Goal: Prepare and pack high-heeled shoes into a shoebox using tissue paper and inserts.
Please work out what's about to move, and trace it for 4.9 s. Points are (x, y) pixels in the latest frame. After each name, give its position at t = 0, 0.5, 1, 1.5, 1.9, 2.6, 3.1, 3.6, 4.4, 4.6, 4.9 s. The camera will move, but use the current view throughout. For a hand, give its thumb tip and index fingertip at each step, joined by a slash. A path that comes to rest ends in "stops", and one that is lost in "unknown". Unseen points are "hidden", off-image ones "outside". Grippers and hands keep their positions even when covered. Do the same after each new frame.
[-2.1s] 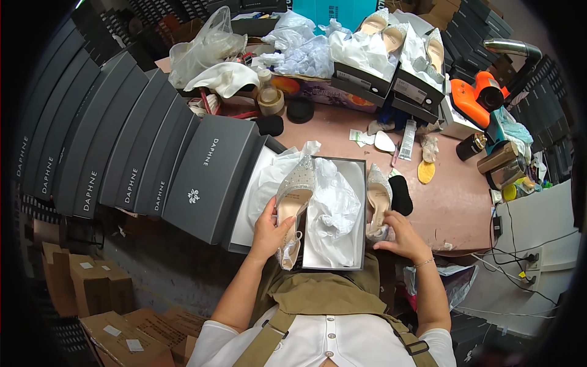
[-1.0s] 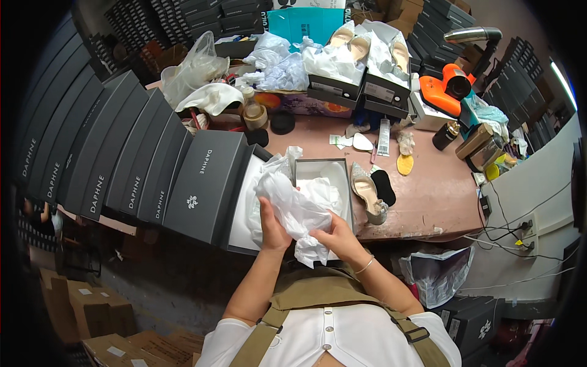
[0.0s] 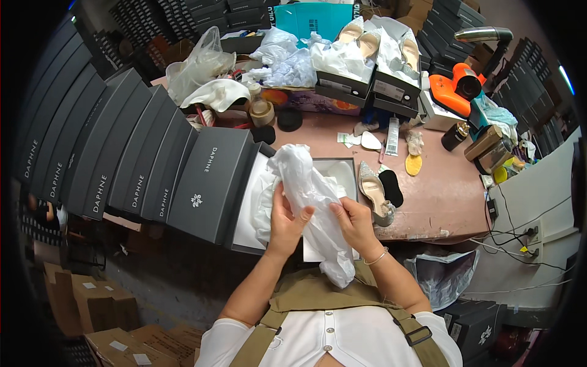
long white tissue sheet: (316, 209) (406, 182) (389, 184) (340, 197) (321, 190) (338, 222) (337, 245) (339, 243) (333, 235) (335, 238) (343, 241)
white tissue sheet: hidden (279, 193) (331, 212) hidden hidden (336, 194) stops
left hand: (303, 198)/(292, 180) (241, 192)/(250, 186) (329, 209)/(327, 188) (291, 173)/(279, 154) (306, 180)/(311, 175) (332, 213)/(335, 205) (294, 219)/(293, 216) (278, 240)/(280, 230) (263, 216)/(263, 206) (263, 220)/(265, 213) (266, 214)/(270, 207)
right hand: (330, 206)/(336, 212) (439, 183)/(429, 174) (415, 178)/(410, 180) (368, 218)/(368, 211) (346, 251)/(338, 232) (355, 228)/(357, 209) (395, 230)/(400, 229) (399, 239)/(402, 234) (399, 248)/(404, 223) (401, 247)/(408, 227) (418, 235)/(417, 229)

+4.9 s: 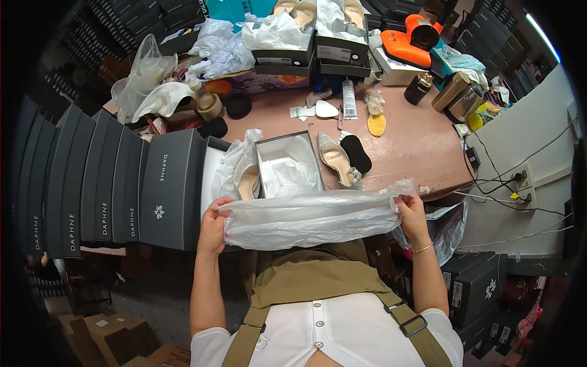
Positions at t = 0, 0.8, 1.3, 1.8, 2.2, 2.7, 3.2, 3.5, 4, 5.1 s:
silver rhinestone high-heeled shoe: (247, 181) (247, 181) (247, 181) (247, 181) (247, 181) (247, 181) (232, 191) (274, 267) (295, 270) (286, 256)
long white tissue sheet: (314, 218) (302, 217) (301, 217) (302, 222) (290, 222) (280, 197) (309, 141) (243, 208) (268, 215) (263, 230)
left hand: (228, 208)/(231, 200) (233, 212)/(234, 202) (222, 206)/(229, 200) (223, 209)/(233, 218) (211, 216)/(222, 205) (217, 196)/(221, 186) (237, 193)/(232, 178) (256, 241)/(288, 232) (286, 244)/(284, 225) (282, 241)/(291, 238)
right hand: (394, 198)/(391, 192) (374, 201)/(384, 187) (377, 196)/(377, 194) (394, 176)/(386, 169) (341, 218)/(343, 209) (319, 201)/(313, 191) (327, 152)/(316, 133) (284, 215)/(263, 194) (325, 237)/(321, 227) (318, 206)/(316, 201)

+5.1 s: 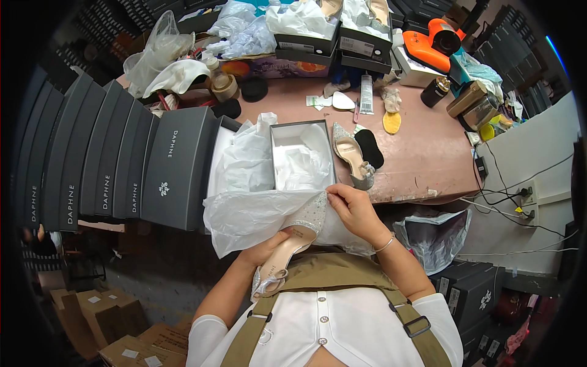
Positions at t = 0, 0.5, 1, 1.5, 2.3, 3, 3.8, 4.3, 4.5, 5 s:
silver rhinestone high-heeled shoe: (292, 245) (270, 248) (282, 240) (285, 242) (282, 232) (294, 238) (284, 238) (286, 238) (290, 230) (290, 230)
long white tissue sheet: (271, 217) (294, 217) (311, 199) (319, 200) (302, 200) (287, 184) (277, 205) (273, 197) (285, 186) (287, 184)
left hand: (289, 229)/(298, 228) (290, 218)/(293, 194) (280, 217)/(282, 188) (293, 211)/(291, 187) (282, 216)/(276, 190) (279, 206)/(266, 184) (278, 213)/(266, 186) (280, 220)/(256, 190) (287, 207)/(275, 185) (293, 195)/(290, 181)
right hand: (330, 197)/(328, 191) (317, 200)/(307, 189) (305, 225)/(306, 221) (302, 236)/(299, 228) (315, 166)/(320, 166) (271, 205)/(276, 201) (294, 233)/(292, 222) (290, 210)/(284, 177) (303, 214)/(300, 179) (305, 216)/(304, 179)

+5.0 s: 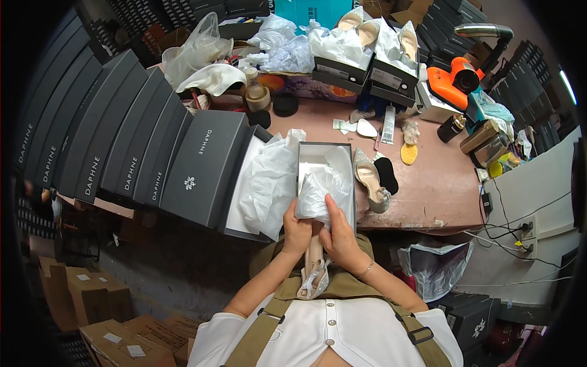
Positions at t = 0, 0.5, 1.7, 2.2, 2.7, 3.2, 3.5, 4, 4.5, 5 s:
silver rhinestone high-heeled shoe: (315, 239) (297, 259) (295, 176) stops
long white tissue sheet: (313, 197) (308, 244) (279, 216) stops
long white tissue sheet: (268, 183) (268, 183) (275, 170) (340, 206) (318, 206) (323, 216) (318, 223) (312, 228) (332, 227) (320, 232)
left hand: (314, 209)/(312, 196) (311, 254)/(317, 236) (269, 177)/(264, 149) (320, 208)/(324, 193) (293, 214)/(287, 183) (255, 216)/(258, 206) (243, 204)/(250, 199) (267, 231)/(265, 202) (303, 214)/(297, 206) (299, 220)/(291, 205)
right hand: (323, 230)/(329, 195) (327, 233)/(321, 224) (330, 188)/(334, 166) (355, 183)/(350, 171) (344, 203)/(337, 198) (384, 204)/(384, 200) (392, 214)/(394, 201) (365, 232)/(368, 228) (384, 239)/(388, 234) (337, 225)/(340, 216)

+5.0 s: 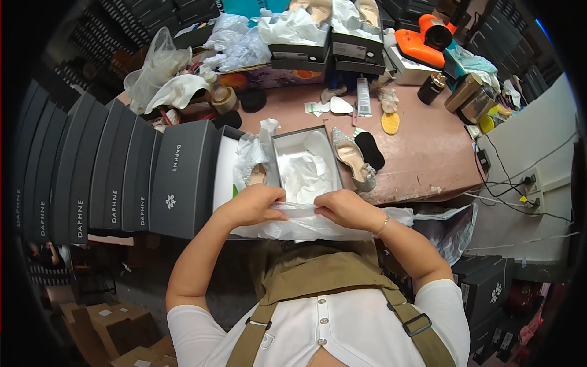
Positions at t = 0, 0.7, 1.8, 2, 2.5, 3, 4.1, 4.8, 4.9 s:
silver rhinestone high-heeled shoe: (352, 161) hidden (305, 163) (268, 217) (307, 284) (302, 273) (293, 259) (288, 266) (281, 264)
long white tissue sheet: (307, 223) (367, 158) (259, 197) (310, 154) (263, 238) (271, 228) (273, 226) (263, 225) (261, 222)
left hand: (283, 215)/(272, 202) (294, 138)/(299, 134) (314, 170)/(333, 170) (277, 204)/(293, 202) (300, 245)/(312, 230) (304, 258)/(317, 245) (294, 245)/(298, 245) (300, 247)/(299, 224) (296, 237)/(295, 217)
right hand: (322, 214)/(324, 203) (386, 180)/(383, 180) (337, 203)/(334, 197) (371, 165)/(365, 157) (319, 240)/(303, 230) (343, 234)/(333, 225) (333, 212)/(330, 211) (302, 234)/(278, 196) (297, 232)/(276, 210)

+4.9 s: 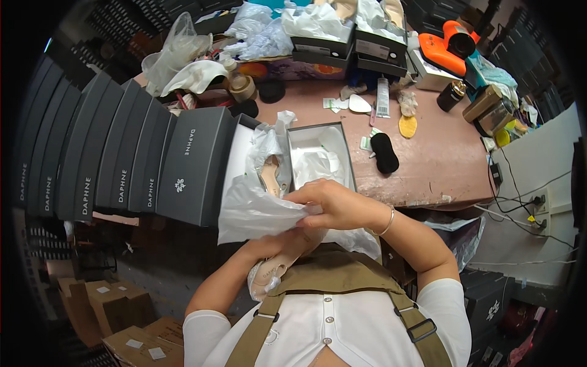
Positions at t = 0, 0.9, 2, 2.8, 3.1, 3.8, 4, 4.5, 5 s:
silver rhinestone high-heeled shoe: (286, 257) (289, 251) (322, 233) (315, 232) (316, 221) (323, 224) (320, 224) (313, 251) (319, 218)
long white tissue sheet: (271, 213) (320, 213) (315, 184) (306, 198) (305, 184) (320, 185) (322, 185) (335, 225) (310, 178)
left hand: (304, 231)/(304, 211) (305, 226)/(306, 201) (306, 207)/(297, 186) (303, 211)/(294, 182) (307, 207)/(295, 178) (316, 205)/(307, 179) (323, 200)/(316, 176) (332, 232)/(337, 212) (308, 200)/(305, 171)
right hand: (306, 226)/(287, 202) (328, 230)/(323, 213) (299, 209)/(304, 206) (320, 230)/(315, 219) (317, 208)/(318, 185) (338, 215)/(338, 188) (333, 220)/(339, 191) (346, 202)/(343, 201) (326, 198)/(325, 166)

